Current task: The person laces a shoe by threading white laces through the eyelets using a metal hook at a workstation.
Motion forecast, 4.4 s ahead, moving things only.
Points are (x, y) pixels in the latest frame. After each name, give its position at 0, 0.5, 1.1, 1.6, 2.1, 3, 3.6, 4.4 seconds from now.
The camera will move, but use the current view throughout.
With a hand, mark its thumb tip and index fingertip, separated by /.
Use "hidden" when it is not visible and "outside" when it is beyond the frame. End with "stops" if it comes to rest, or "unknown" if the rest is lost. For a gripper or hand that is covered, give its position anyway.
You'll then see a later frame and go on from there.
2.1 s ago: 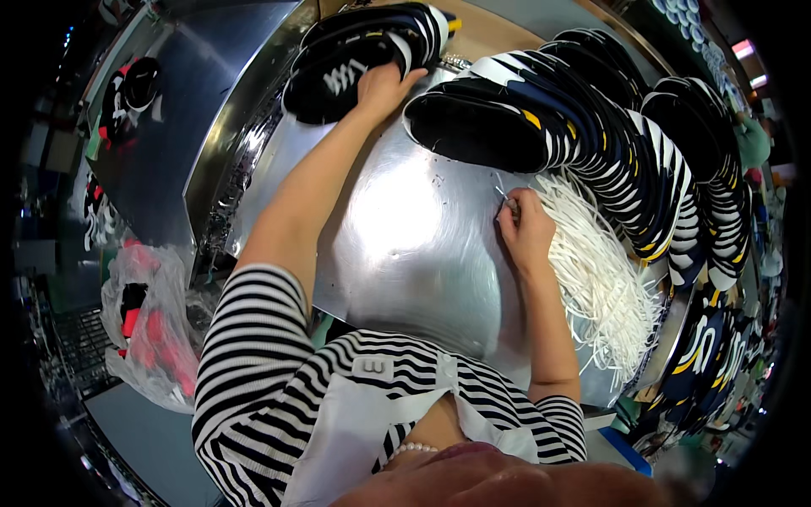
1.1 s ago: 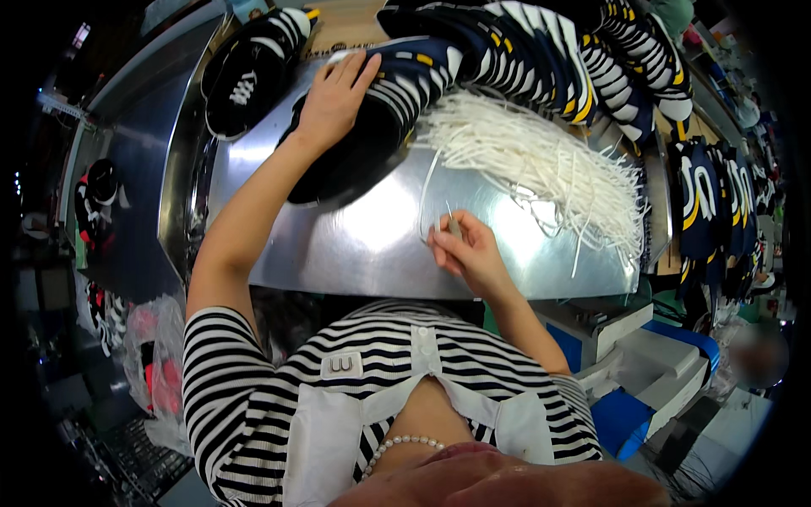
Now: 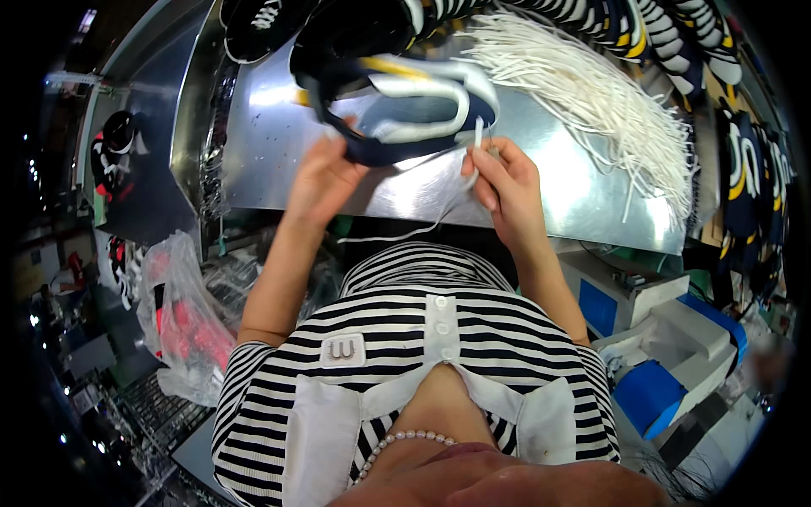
navy and white shoe upper: (399, 110) (388, 143) (415, 119) (408, 131) (394, 171) (425, 131) (421, 107) (421, 133)
white shoelace: (444, 215) (426, 192) (434, 183) (430, 172) (442, 174) (418, 170) (430, 150) (493, 103)
metal lacing hook: (492, 152) (447, 116) (474, 132) (464, 138) hidden hidden hidden hidden
left hand: (326, 143)/(349, 119) (402, 109)/(400, 137) (434, 112)/(448, 121) (436, 133)/(439, 128) (426, 162)/(433, 140) (422, 122)/(430, 131) (420, 132)/(416, 117) (423, 152)/(428, 136)
right hand: (476, 152)/(471, 151) (430, 115)/(428, 113) (456, 130)/(454, 130) (464, 142)/(465, 133) (446, 142)/(457, 134) (481, 99)/(494, 94) (514, 94)/(518, 92) (501, 154)/(496, 149)

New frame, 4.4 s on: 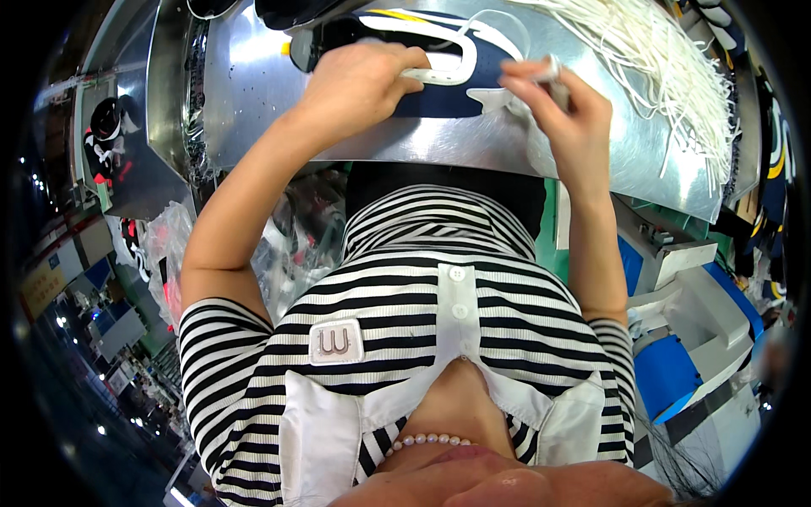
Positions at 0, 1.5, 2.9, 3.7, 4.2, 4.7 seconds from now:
navy and white shoe upper: (418, 61) (420, 73) (428, 70) (458, 60) (474, 47) (428, 59)
white shoelace: (501, 19) (451, 68) (469, 120) (322, 36) (502, 72) (467, 102)
metal lacing hook: hidden hidden (539, 60) (574, 80) (557, 64) (494, 58)
left hand: (415, 82)/(420, 64) (434, 100)/(451, 78) (429, 66)/(433, 62) (200, 39)/(204, 34) (461, 32)/(470, 8) (461, 51)/(454, 61)
right hand: (515, 83)/(507, 77) (447, 87)/(467, 74) (508, 55)/(521, 58) (536, 78)/(555, 75) (515, 56)/(508, 43) (468, 63)/(490, 39)

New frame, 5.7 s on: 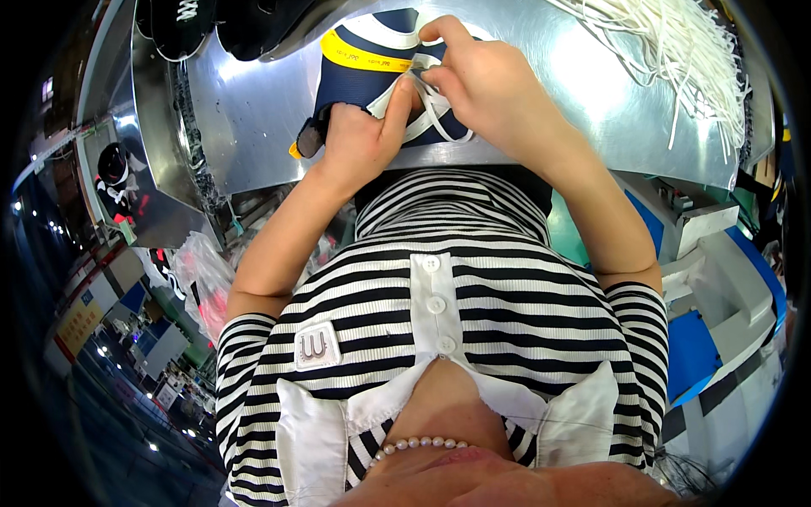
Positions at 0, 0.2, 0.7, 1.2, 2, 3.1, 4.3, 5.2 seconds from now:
navy and white shoe upper: (387, 76) (396, 89) (400, 94) (411, 85) stops
white shoelace: (433, 112) (436, 120) (444, 129) (462, 105) (378, 93) (440, 98) (449, 74) (456, 84)
metal lacing hook: (456, 72) (454, 77) hidden hidden hidden (477, 127) (480, 65) (457, 125)
left hand: (408, 81)/(415, 102) (404, 90)/(417, 120) (416, 102)/(429, 124) (429, 86)/(425, 70) (290, 170)/(296, 164) (417, 111)/(409, 87) (431, 124)/(417, 102) (437, 137)/(435, 114)
right hand: (431, 72)/(438, 57) (451, 82)/(453, 57) (441, 98)/(453, 72) (457, 37)/(456, 28) (456, 27)/(462, 23) (452, 134)/(462, 112) (446, 77)/(459, 52) (461, 131)/(470, 131)

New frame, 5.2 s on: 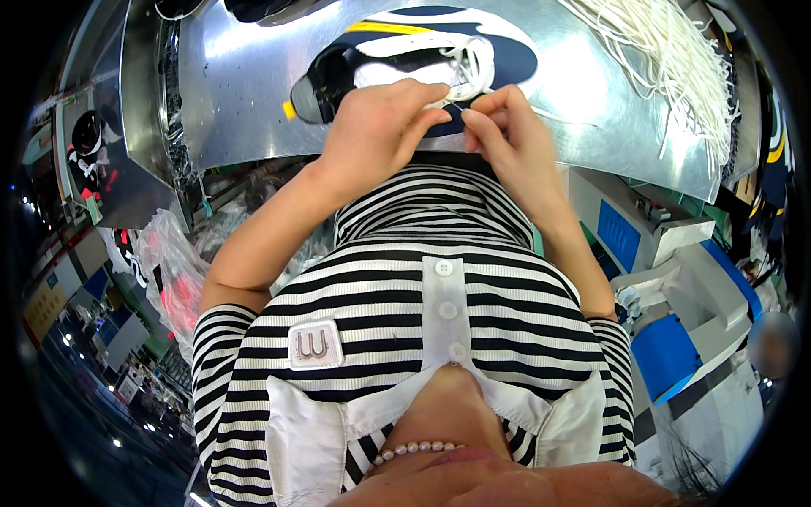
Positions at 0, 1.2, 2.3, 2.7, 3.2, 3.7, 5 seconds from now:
navy and white shoe upper: (418, 66) (424, 82) (396, 68) (418, 69) (425, 60) (400, 14) (409, 44)
white shoelace: (465, 70) (463, 81) (422, 82) (464, 80) (464, 80) (431, 20) (453, 44)
metal lacing hook: (464, 109) hidden hidden (516, 47) (519, 106) (518, 125) (492, 65)
left hand: (443, 118)/(445, 94) (429, 141)/(428, 111) (421, 96)/(425, 58) (414, 60)/(405, 26) (435, 114)/(430, 76) (418, 45)/(411, 27) (432, 69)/(422, 48)
right hand: (468, 115)/(475, 117) outside (430, 82)/(444, 60) (499, 51)/(503, 40) (480, 98)/(494, 89) (485, 127)/(480, 118) (472, 66)/(489, 48)

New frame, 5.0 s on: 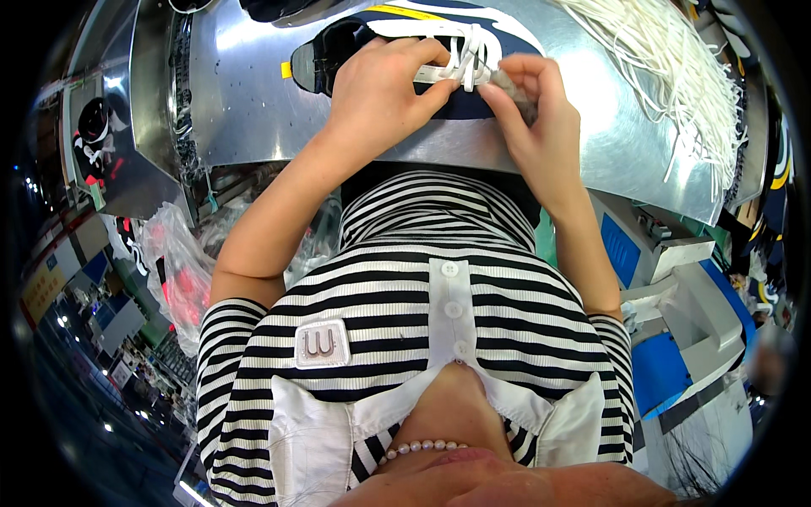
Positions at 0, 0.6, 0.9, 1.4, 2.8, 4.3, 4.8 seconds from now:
navy and white shoe upper: (424, 57) (429, 63) (414, 62) (406, 81) (401, 87) (404, 80) (413, 85)
white shoelace: (469, 61) (469, 71) (450, 90) (435, 112) (437, 102) (428, 85) (436, 89)
metal lacing hook: (507, 86) (480, 97) (535, 134) (463, 72) (479, 88) (450, 88) (474, 92)
left hand: (446, 84)/(437, 63) (452, 102)/(445, 81) (419, 106)/(426, 96) (420, 116)/(428, 108) (415, 83)/(396, 42) (420, 81)/(420, 39) (418, 70)/(425, 40)
right hand: (486, 85)/(505, 68) (467, 102)/(487, 93) (512, 134)/(524, 121) (444, 92)/(440, 71) (458, 90)/(467, 79) (447, 85)/(428, 68) (446, 101)/(428, 83)

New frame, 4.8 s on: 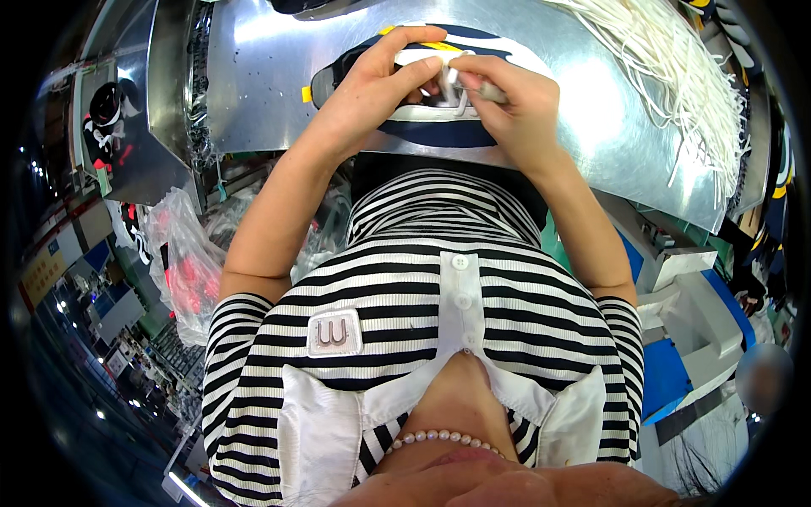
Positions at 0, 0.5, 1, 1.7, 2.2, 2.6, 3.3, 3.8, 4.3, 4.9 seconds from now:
navy and white shoe upper: (431, 82) (431, 68) (432, 68) (433, 53) (442, 89) (459, 98) (381, 99) outside outside outside
white shoelace: (454, 86) (462, 68) (461, 57) (465, 52) (484, 97) (489, 103) (429, 84) outside outside hidden
metal lacing hook: (489, 91) (529, 135) (493, 86) (506, 63) (514, 49) (522, 44) (467, 44) (575, 14) outside (384, 269)
navy and white shoe upper: hidden hidden hidden hidden hidden hidden outside outside outside (331, 35)
white shoelace: hidden hidden hidden hidden hidden hidden hidden hidden outside (483, 152)
left hand: (437, 68)/(444, 41) (412, 102)/(407, 59) (437, 99)/(425, 74) (454, 114)/(456, 86) (440, 136)/(442, 120) (434, 113)/(458, 110) (327, 126)/(355, 102) outside outside (433, 73)/(456, 51)
right hand: (462, 99)/(447, 81) (481, 126)/(480, 114) (452, 78)/(459, 75) (457, 96)/(471, 100) (511, 54)/(511, 44) (517, 45)/(511, 40) (449, 45)/(446, 32) (572, 13)/(572, 3) outside (376, 306)/(358, 287)

